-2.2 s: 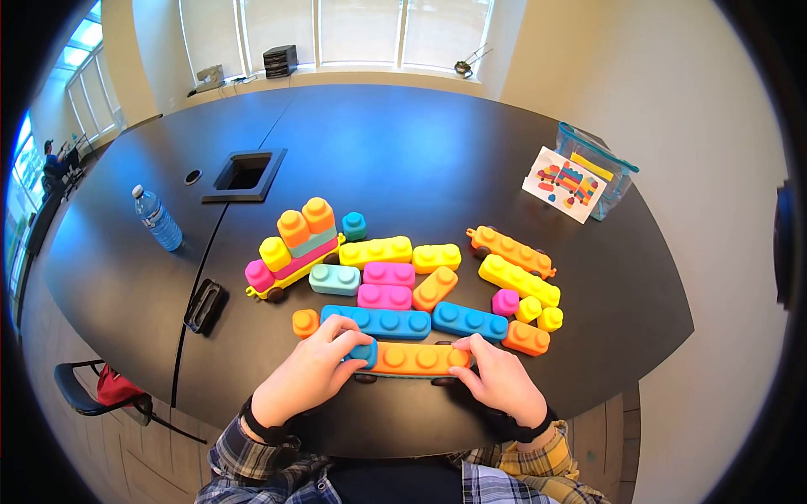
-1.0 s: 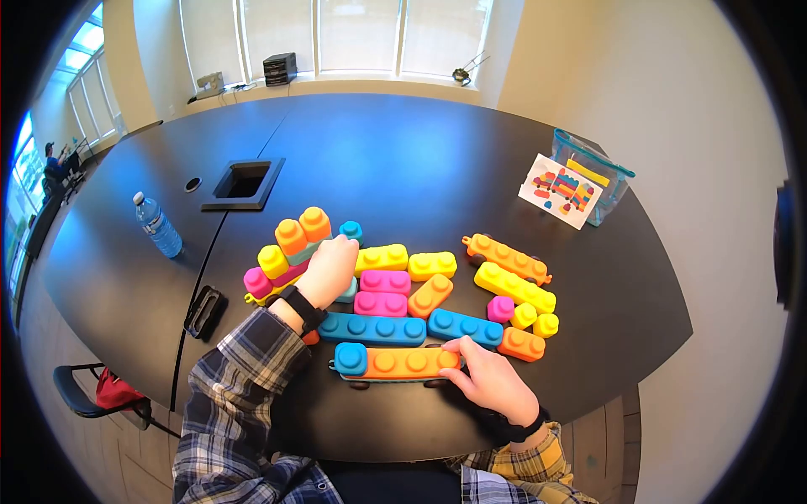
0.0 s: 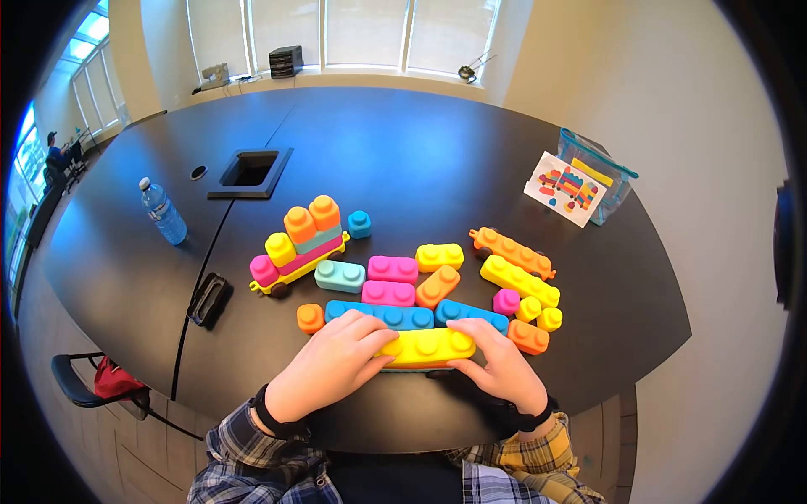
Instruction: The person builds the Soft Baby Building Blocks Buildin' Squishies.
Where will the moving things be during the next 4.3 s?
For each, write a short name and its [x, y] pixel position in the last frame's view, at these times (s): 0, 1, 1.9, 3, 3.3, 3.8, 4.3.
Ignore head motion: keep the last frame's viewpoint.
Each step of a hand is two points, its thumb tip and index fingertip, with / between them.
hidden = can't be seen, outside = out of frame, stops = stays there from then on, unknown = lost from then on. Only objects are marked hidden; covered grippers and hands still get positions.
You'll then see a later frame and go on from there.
pink two-stud block: [392, 268] [392, 268] [392, 268] [375, 324] [378, 339] stops
left hand: [388, 359]/[396, 331] [367, 364]/[367, 332] [371, 310]/[374, 280] [345, 339]/[356, 304] [352, 350]/[362, 317] [354, 357]/[359, 323] [374, 362]/[369, 318]
right hand: [449, 360]/[451, 321] [436, 357]/[434, 327] [443, 360]/[450, 328] [442, 362]/[448, 328] [442, 362]/[447, 329] [442, 362]/[446, 328] [452, 333]/[450, 292]

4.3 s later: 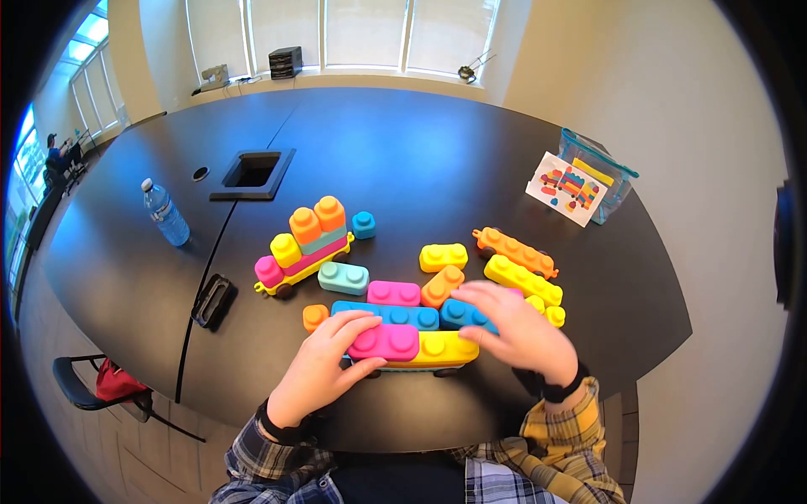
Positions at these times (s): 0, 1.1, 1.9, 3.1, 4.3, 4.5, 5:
pink two-stud block: [382, 341] [376, 341] [381, 338] [387, 359] stops
pink two-stud block: [393, 294] [459, 325] [448, 341] [447, 340] [446, 359] stops
long blue four-stud block: [386, 315] [386, 315] [386, 315] [385, 313] [413, 327] stops
left hand: [382, 362]/[377, 318] [377, 357]/[373, 321] [377, 354]/[372, 316] [329, 306]/[336, 284] [359, 343]/[357, 300] stops
right hand: [459, 331]/[456, 291] [483, 330]/[476, 305] [445, 345]/[437, 318] [452, 350]/[454, 316] [468, 334]/[470, 302] [469, 338]/[470, 307] [465, 340]/[470, 309]

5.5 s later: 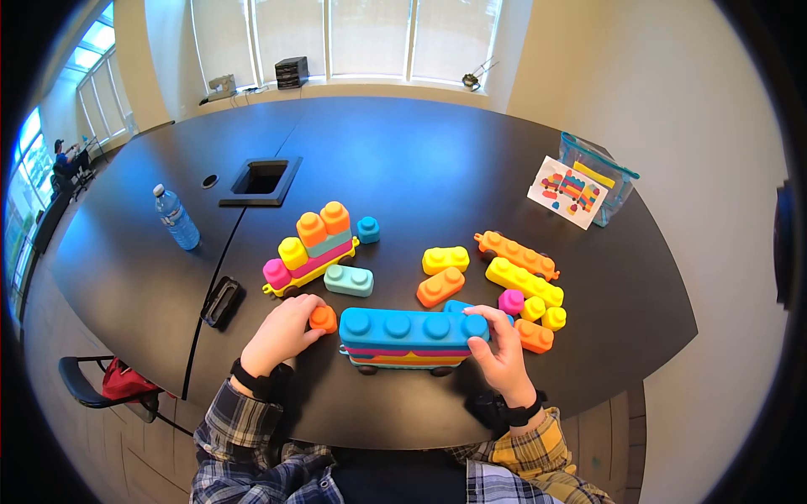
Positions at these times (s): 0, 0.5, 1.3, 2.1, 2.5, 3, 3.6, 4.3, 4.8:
light teal wagon base with long orange block: [406, 365] [406, 364] [404, 366] [418, 361] [422, 362] [422, 362] [425, 267] [414, 230] [415, 243]
small blue one-stud block: hidden hidden hidden hidden hidden hidden [355, 248] [373, 235] [380, 229]
yellow three-stud block: [416, 357] [416, 357] [416, 357] [416, 357] [416, 357] [437, 355] [433, 257] [421, 218] [425, 231]
pink two-stud block: [378, 352] [378, 352] [378, 352] [378, 352] [378, 352] [401, 352] [392, 248] [398, 207] [393, 218]
pink two-stud block: [441, 353] [441, 353] [441, 353] [441, 353] [441, 353] [462, 353] [466, 259] [442, 208] [444, 222]
long blue four-stud block: [414, 329] [415, 329] [413, 329] [434, 331] [440, 331] [440, 333] [435, 223] [420, 188] [422, 200]
small orange one-stud block: [323, 320] [349, 311] [355, 320] [377, 328] [377, 328] [382, 327] [365, 204] [380, 175] [382, 185]
small teal one-stud block: [368, 229] [368, 229] [368, 229] [395, 252] [403, 259] [392, 278] stops
left hand: [323, 330]/[320, 305] [347, 330]/[353, 279] [353, 340]/[364, 292] [375, 228]/[378, 216] [397, 265]/[401, 248] [360, 294]/[380, 275] [379, 256]/[372, 223] [387, 203]/[371, 181] [348, 216]/[346, 176]
right hand: [463, 337]/[466, 306] [463, 337]/[466, 307] [463, 337]/[466, 307] [463, 359]/[476, 313] [467, 359]/[480, 315] [467, 363]/[475, 321] [473, 271]/[476, 229] [444, 225]/[444, 195] [447, 240]/[447, 214]

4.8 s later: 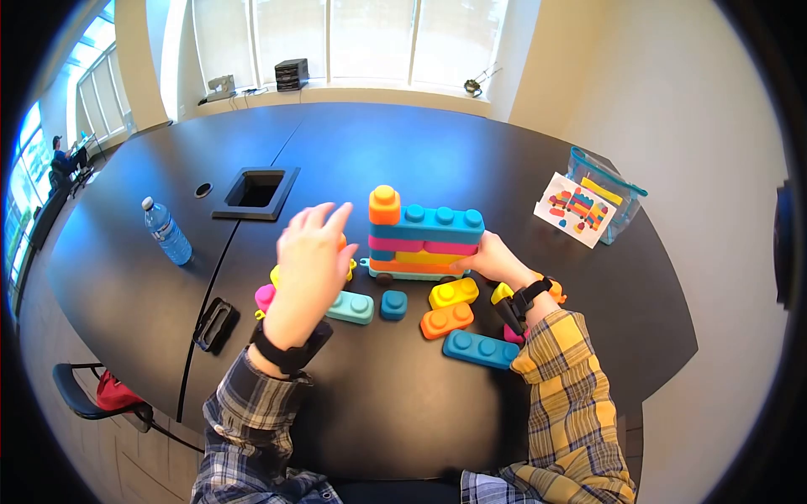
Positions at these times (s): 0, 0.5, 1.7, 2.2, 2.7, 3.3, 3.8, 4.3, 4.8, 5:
orange wheeled wagon base: [550, 287] [550, 287] [418, 367] [404, 384] [415, 386] [416, 387] [421, 386] [419, 400] stops
blue three-stud block: [480, 349] [480, 349] [480, 349] [480, 349] [480, 349] [480, 349] [482, 355] [425, 388] [411, 389] [410, 388]
left hand: [348, 243]/[346, 199] [339, 275]/[327, 225] [368, 393]/[360, 340] [377, 402]/[384, 367] [375, 401]/[382, 372] [375, 401]/[380, 370] [378, 403]/[383, 368] [385, 395]/[380, 353] [379, 393]/[376, 366] [378, 394]/[375, 368]
right hand: [452, 264]/[452, 235] [451, 267]/[452, 230] [446, 385]/[432, 343] [426, 398]/[413, 363] [460, 390]/[452, 372] [467, 388]/[462, 371] [508, 361]/[514, 342] [460, 388]/[463, 365] [440, 390]/[446, 368] [438, 390]/[443, 369]

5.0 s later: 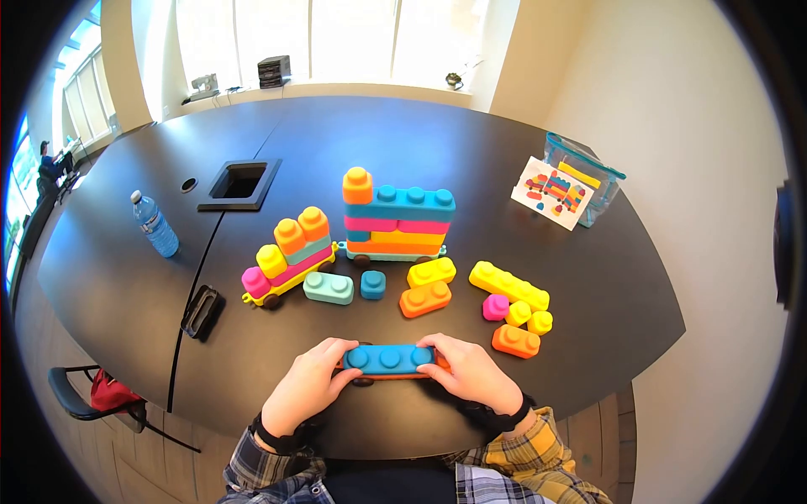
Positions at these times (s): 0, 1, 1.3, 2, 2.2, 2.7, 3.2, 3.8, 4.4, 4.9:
blue three-stud block: [388, 359] [384, 358] [380, 357] [380, 355] [380, 354] [385, 357] [389, 361] [411, 363] stops
small yellow one-stud block: [540, 323] [540, 322] [540, 322] [449, 353] stops
orange two-stud block: [425, 299] [425, 299] [425, 299] [425, 299] [425, 299] [425, 299] [425, 299] [429, 298] [414, 298] [363, 351]
left hand: [360, 370]/[356, 344] [362, 368]/[359, 345] [362, 368]/[359, 345] [362, 368]/[360, 345] [362, 368]/[360, 345] [363, 368]/[361, 345] [365, 369]/[364, 345] [419, 308]/[416, 284] [397, 297]/[396, 278] [340, 362]/[344, 335]
right hand: [419, 365]/[423, 344] [493, 319]/[503, 299] [539, 314]/[552, 306] [463, 361]/[457, 340] [445, 365]/[441, 342] stops

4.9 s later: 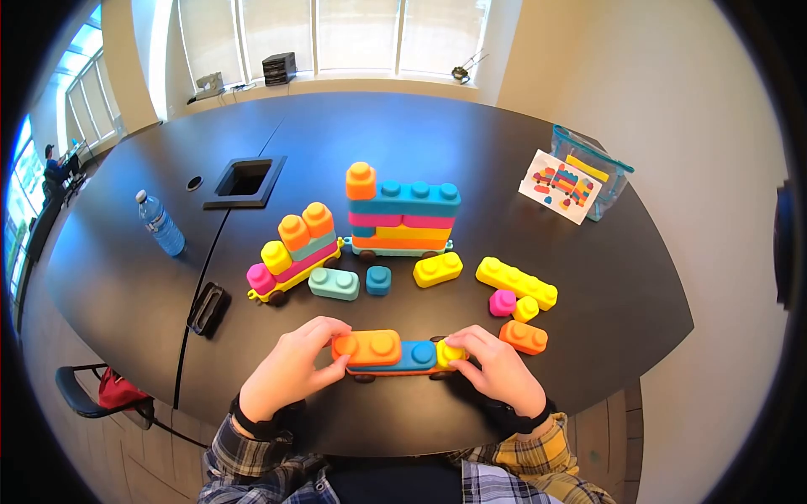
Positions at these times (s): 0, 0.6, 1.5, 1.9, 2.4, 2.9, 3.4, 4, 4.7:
orange two-stud block: [523, 338] [523, 338] [520, 338] [506, 329] [445, 350] stops
left hand: [344, 358]/[348, 331] [360, 361]/[360, 336] [368, 365]/[367, 333] [367, 365]/[369, 333] [368, 365]/[369, 336] [365, 367]/[364, 336] [364, 364]/[362, 334] [363, 364]/[361, 330] [368, 364]/[368, 330]
right hand: [453, 361]/[450, 341] [454, 360]/[449, 341] [527, 344]/[536, 327] [522, 333]/[531, 320] [456, 353]/[460, 330] [443, 356]/[438, 332] [448, 354]/[448, 325] [452, 357]/[452, 331] [467, 290]/[468, 271]

